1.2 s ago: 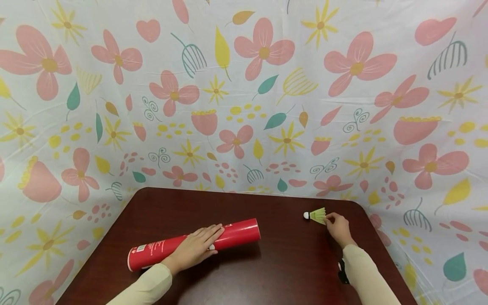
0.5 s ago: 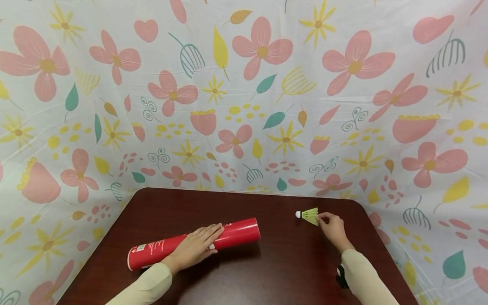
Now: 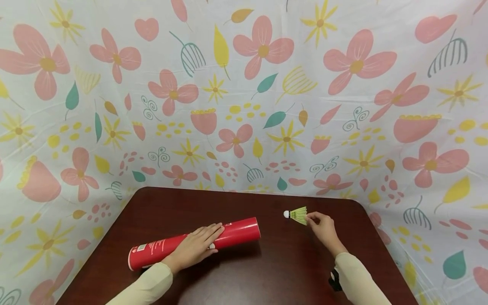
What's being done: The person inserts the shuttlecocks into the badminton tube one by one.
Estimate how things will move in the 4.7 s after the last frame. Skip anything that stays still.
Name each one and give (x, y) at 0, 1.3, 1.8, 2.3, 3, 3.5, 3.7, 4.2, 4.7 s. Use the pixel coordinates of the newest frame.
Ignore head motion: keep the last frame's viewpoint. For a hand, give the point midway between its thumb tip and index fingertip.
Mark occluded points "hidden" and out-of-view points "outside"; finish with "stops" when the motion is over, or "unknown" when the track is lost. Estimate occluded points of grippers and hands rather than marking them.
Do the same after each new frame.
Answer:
yellow shuttlecock: (297, 215) (262, 224) (260, 226) (260, 227) (258, 228) hidden hidden hidden hidden
left hand: (229, 240) (226, 240) (228, 240) (227, 240) (228, 241) (229, 241) (228, 240) (228, 240) (225, 231)
right hand: (313, 218) (279, 227) (272, 229) (272, 231) (267, 232) (266, 232) (266, 232) (275, 230) (280, 232)

